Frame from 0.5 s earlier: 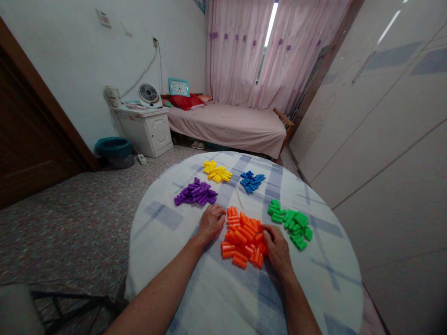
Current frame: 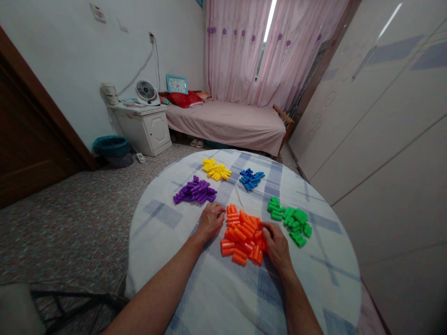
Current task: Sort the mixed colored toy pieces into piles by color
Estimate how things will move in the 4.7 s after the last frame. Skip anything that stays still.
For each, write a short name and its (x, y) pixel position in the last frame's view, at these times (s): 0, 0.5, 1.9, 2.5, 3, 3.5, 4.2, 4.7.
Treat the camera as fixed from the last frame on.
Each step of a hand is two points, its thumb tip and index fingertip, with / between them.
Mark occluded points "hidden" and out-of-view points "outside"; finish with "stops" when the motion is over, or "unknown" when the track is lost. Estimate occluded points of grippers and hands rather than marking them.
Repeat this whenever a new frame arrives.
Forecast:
left hand: (222, 213)/(226, 214) (222, 213)/(226, 214) (222, 213)/(226, 214) (222, 213)/(226, 214) (222, 213)/(226, 213) (244, 234)/(245, 217) (239, 224)/(240, 223) (250, 253)/(253, 228)

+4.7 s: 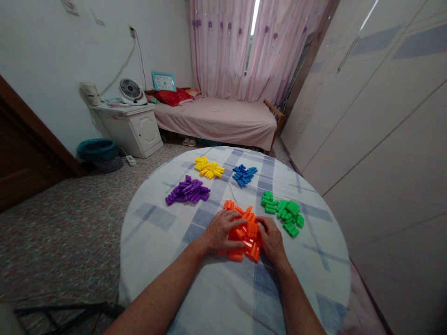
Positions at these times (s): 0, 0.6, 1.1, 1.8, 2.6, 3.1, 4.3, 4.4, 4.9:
pile of orange toy pieces: (241, 231) (239, 230) (237, 229) (236, 228) (234, 221) (232, 220) stops
left hand: (245, 248)/(247, 223) (231, 220)/(233, 209) (227, 215)/(229, 209) (250, 263)/(255, 236) (239, 231)/(242, 223) (233, 223)/(237, 217) (240, 233)/(241, 233) (239, 231)/(240, 232) (238, 229)/(241, 228)

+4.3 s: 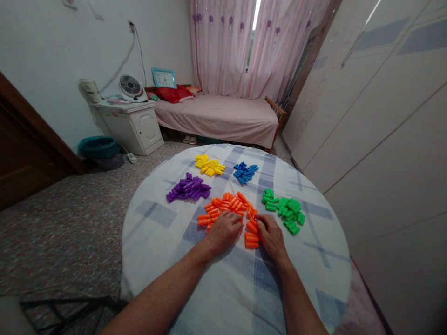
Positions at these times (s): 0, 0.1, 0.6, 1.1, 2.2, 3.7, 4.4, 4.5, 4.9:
left hand: (241, 230)/(242, 230) (240, 229)/(241, 229) (239, 227)/(242, 225) (249, 241)/(249, 238) (244, 233)/(244, 230) (233, 220)/(237, 217) (238, 225)/(240, 223) stops

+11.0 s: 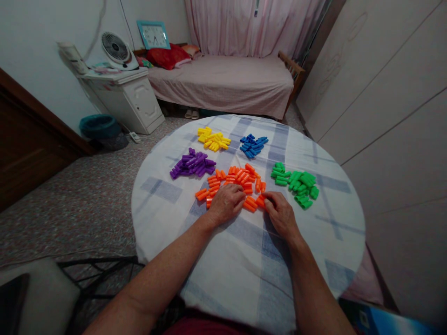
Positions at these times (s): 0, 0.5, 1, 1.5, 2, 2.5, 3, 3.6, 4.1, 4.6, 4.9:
pile of orange toy pieces: (233, 187) (233, 187) (233, 187) (233, 187) (233, 187) (233, 187) (235, 187) (238, 187) (247, 184) (248, 182) (246, 173)
left hand: (245, 199)/(247, 200) (245, 200)/(247, 199) (245, 199)/(247, 200) (245, 199)/(247, 199) (245, 199)/(247, 200) (244, 199)/(248, 198) (237, 194)/(241, 183) (223, 198)/(220, 178) (243, 175)/(244, 162) (260, 215)/(269, 204) (258, 188)/(264, 183)
right hand: (267, 201)/(261, 197) (267, 201)/(261, 197) (267, 200)/(262, 197) (267, 200)/(261, 197) (268, 201)/(262, 197) (269, 198)/(262, 196) (270, 197)/(263, 195) (270, 198)/(262, 196) (270, 197)/(263, 196) (276, 196)/(267, 193) (278, 193)/(270, 189)

